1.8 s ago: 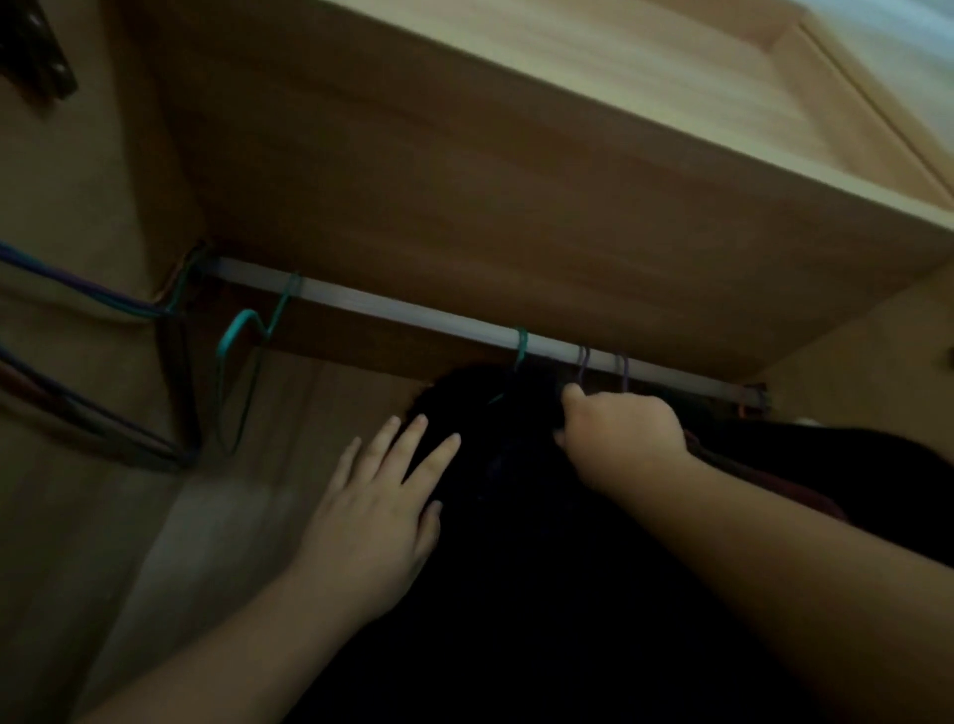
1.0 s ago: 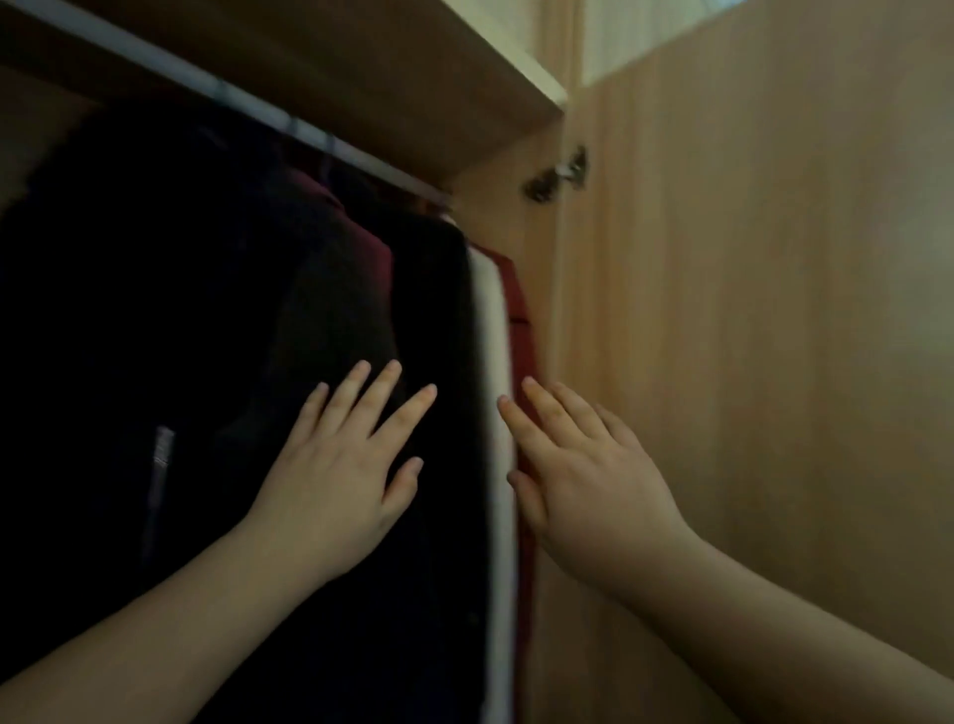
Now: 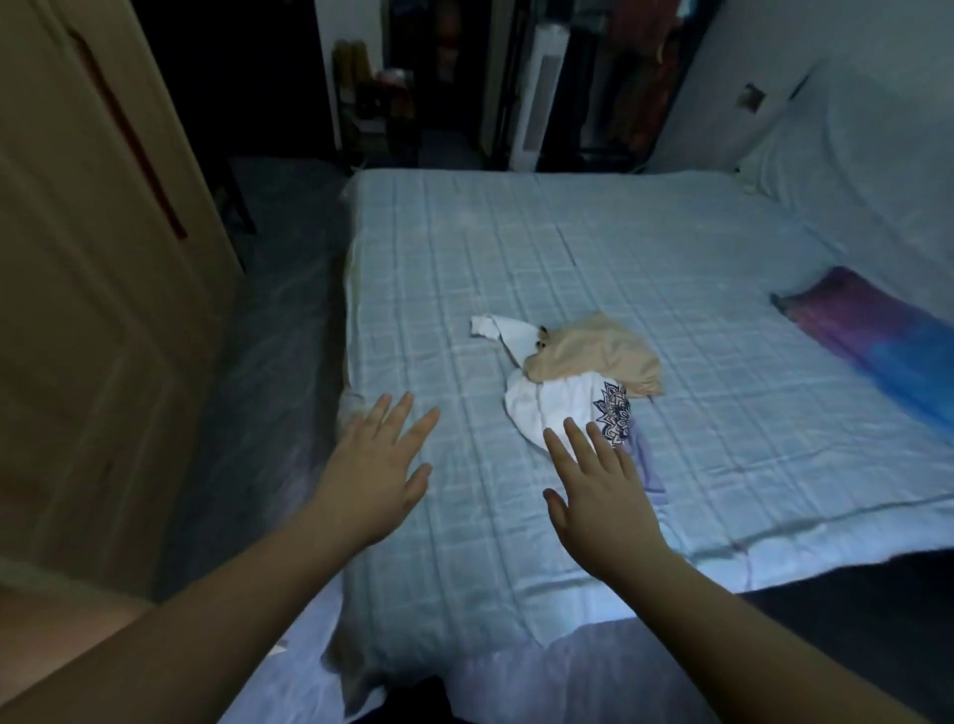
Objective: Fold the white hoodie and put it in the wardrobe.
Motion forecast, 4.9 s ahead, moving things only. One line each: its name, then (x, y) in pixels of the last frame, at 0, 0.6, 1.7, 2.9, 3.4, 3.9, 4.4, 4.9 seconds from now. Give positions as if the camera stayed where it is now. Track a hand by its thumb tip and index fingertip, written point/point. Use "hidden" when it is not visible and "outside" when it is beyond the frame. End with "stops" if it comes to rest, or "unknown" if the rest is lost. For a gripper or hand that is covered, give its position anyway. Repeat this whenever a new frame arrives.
white sweatshirt: (558, 400) (558, 400) (586, 396) (699, 280) (709, 238) (728, 258) (849, 314) outside
left hand: (425, 470)/(427, 420) (536, 388)/(530, 364) (576, 453)/(564, 424) (757, 155)/(753, 169) (792, 76)/(777, 91) (757, 93)/(743, 115) (834, 171)/(818, 187) outside
right hand: (548, 500)/(554, 439) (635, 423)/(642, 385) (618, 424)/(607, 422) (812, 187)/(804, 183) (726, 241)/(743, 229) (847, 215)/(842, 220) outside outside

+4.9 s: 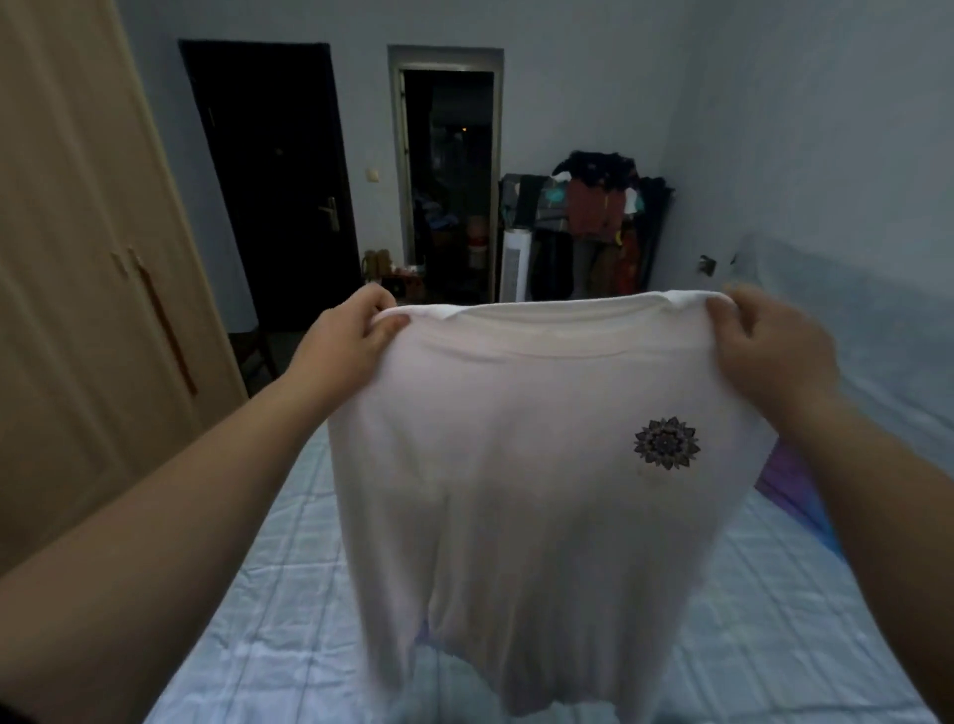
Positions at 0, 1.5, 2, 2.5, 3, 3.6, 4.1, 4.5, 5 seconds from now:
white sweatshirt: (537, 500) (533, 524) (531, 544) (531, 555) (528, 558) (527, 563) (540, 559) (555, 552) (619, 523)
left hand: (401, 311)/(393, 320) (468, 451)/(465, 457) (468, 471)/(463, 471) (484, 561)/(487, 549) (472, 680)/(447, 670) (440, 709)/(438, 706) (497, 653)/(491, 633) (631, 620)/(630, 607) (703, 557)/(698, 543)
right hand: (717, 297)/(740, 329) (571, 450)/(581, 457) (566, 470)/(572, 473) (583, 582)/(582, 570) (628, 664)/(644, 659) (652, 694)/(662, 700) (709, 694)/(724, 691) (720, 675)/(721, 681) (827, 577)/(812, 564)

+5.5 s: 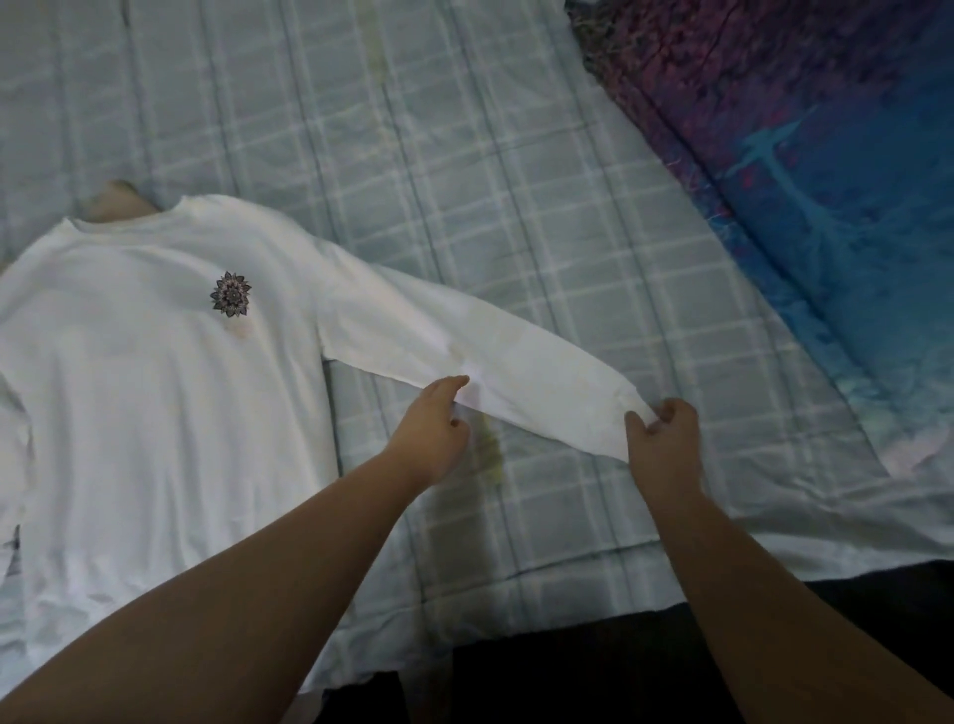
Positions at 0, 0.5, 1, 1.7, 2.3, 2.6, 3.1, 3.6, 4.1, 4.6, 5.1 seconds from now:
white sweatshirt: (179, 411) (190, 400) (172, 406) (48, 445) (27, 445) (37, 450) outside outside outside outside outside
left hand: (454, 419)/(461, 376) (500, 390)/(505, 335) (459, 377)/(465, 326) outside outside outside outside outside outside outside outside
right hand: (628, 418)/(660, 405) (687, 358)/(694, 356) (681, 328)/(672, 337) outside outside outside outside outside outside outside (111, 399)/(125, 338)

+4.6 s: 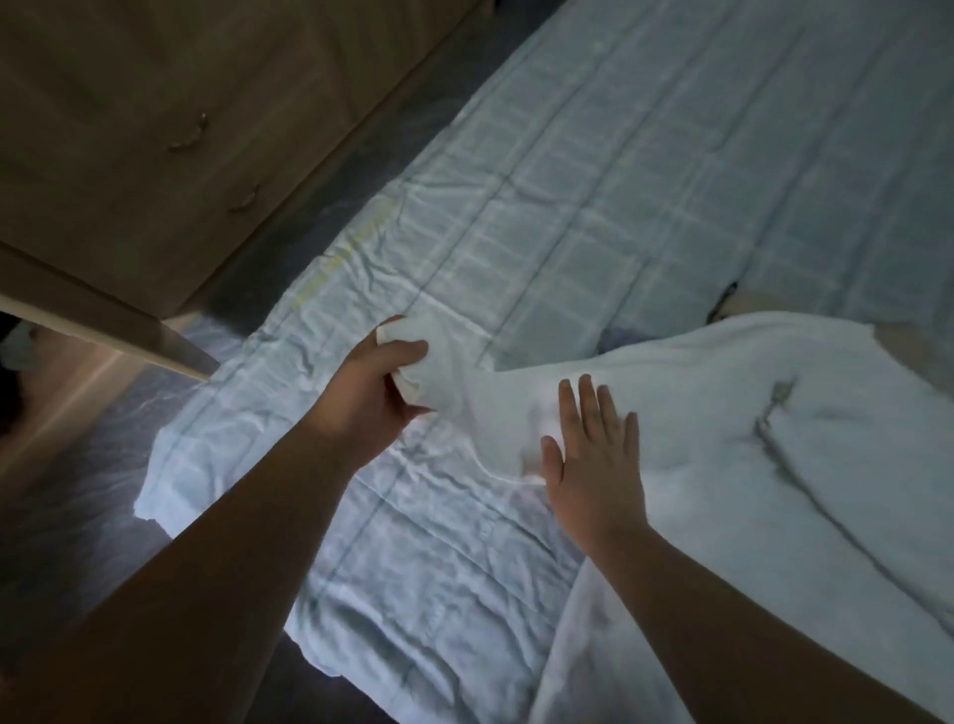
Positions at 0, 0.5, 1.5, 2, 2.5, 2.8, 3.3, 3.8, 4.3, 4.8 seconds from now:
white sweatshirt: (768, 537) outside (907, 661) (867, 661) outside outside outside (877, 677) (867, 657) (866, 664)
left hand: (426, 352)/(436, 337) outside (833, 713)/(876, 708) (576, 708)/(550, 682) outside outside outside (756, 451)/(769, 459) (776, 456)/(778, 435) (911, 575)/(935, 541)
right hand: (554, 441)/(569, 391) outside outside outside outside outside outside outside outside outside

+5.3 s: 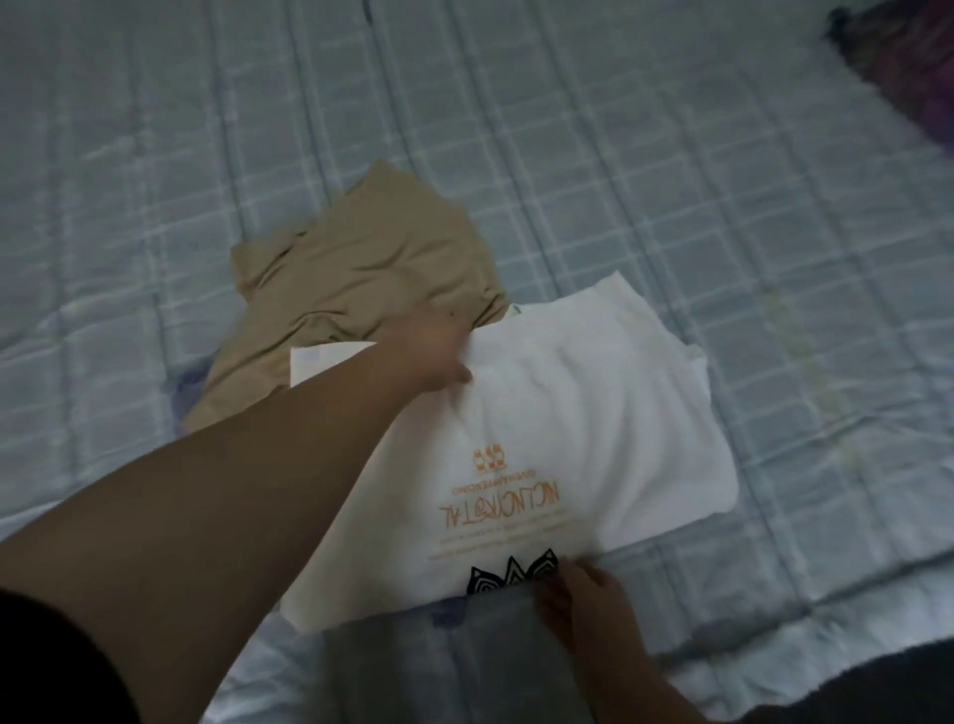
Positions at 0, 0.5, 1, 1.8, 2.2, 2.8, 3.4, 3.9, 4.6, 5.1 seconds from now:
white sweatshirt: (514, 455) (516, 458) (496, 487) (428, 478) (438, 415) (443, 418) (442, 409) (442, 409) (453, 409) (472, 400)
left hand: (470, 371)/(463, 318) (480, 378)/(466, 356) (382, 383)/(397, 349) (277, 418)/(266, 442) (313, 376)/(287, 385) (342, 444)/(298, 431) (421, 369)/(405, 323) (368, 438)/(337, 393) (353, 432)/(331, 439) (449, 424)/(418, 377)
right hand: (550, 568)/(537, 586) (530, 553)/(529, 547) (693, 532)/(609, 530) (547, 297)/(549, 308) (511, 285)/(552, 270) (525, 348)/(542, 314) (460, 369)/(454, 317) (455, 442)/(451, 388) (446, 467)/(443, 416) (473, 468)/(481, 408)

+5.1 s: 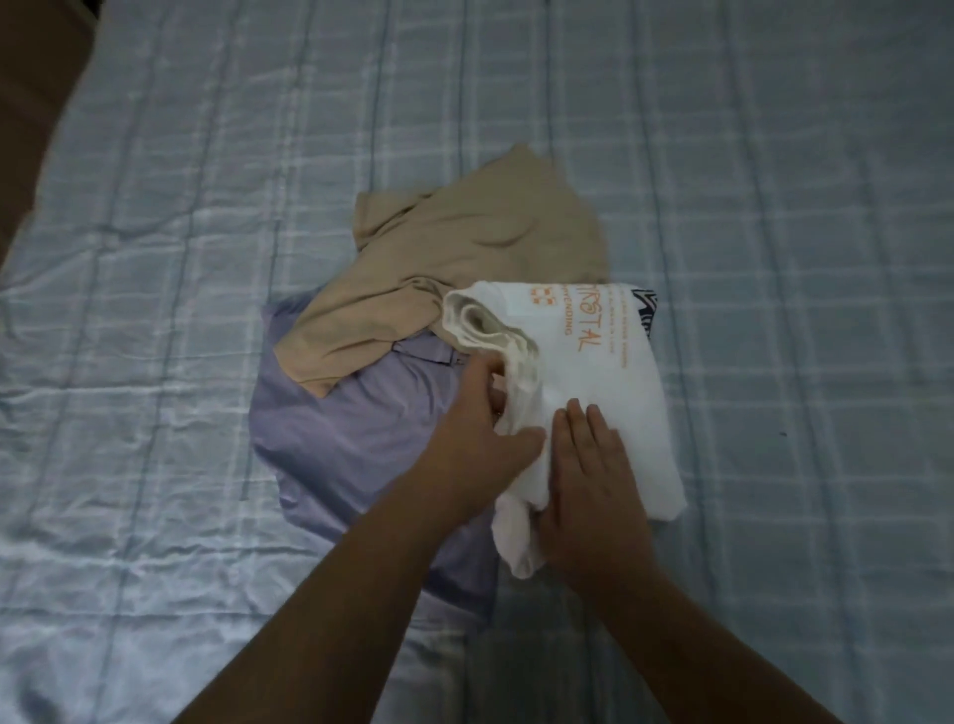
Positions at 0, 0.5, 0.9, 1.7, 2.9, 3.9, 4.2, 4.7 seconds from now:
white sweatshirt: (566, 411) (616, 407) (592, 414) (585, 407) (597, 405) (458, 461) hidden hidden
left hand: (538, 428)/(521, 370) (657, 416)/(648, 390) (577, 381)/(614, 352) (592, 326)/(605, 290) (540, 385)/(539, 397) (238, 494)/(263, 403) unknown
right hand: (542, 479)/(564, 421) (726, 451)/(713, 402) (619, 463)/(630, 405) (610, 456)/(606, 401) (564, 441)/(598, 376) (561, 565)/(483, 384) unknown

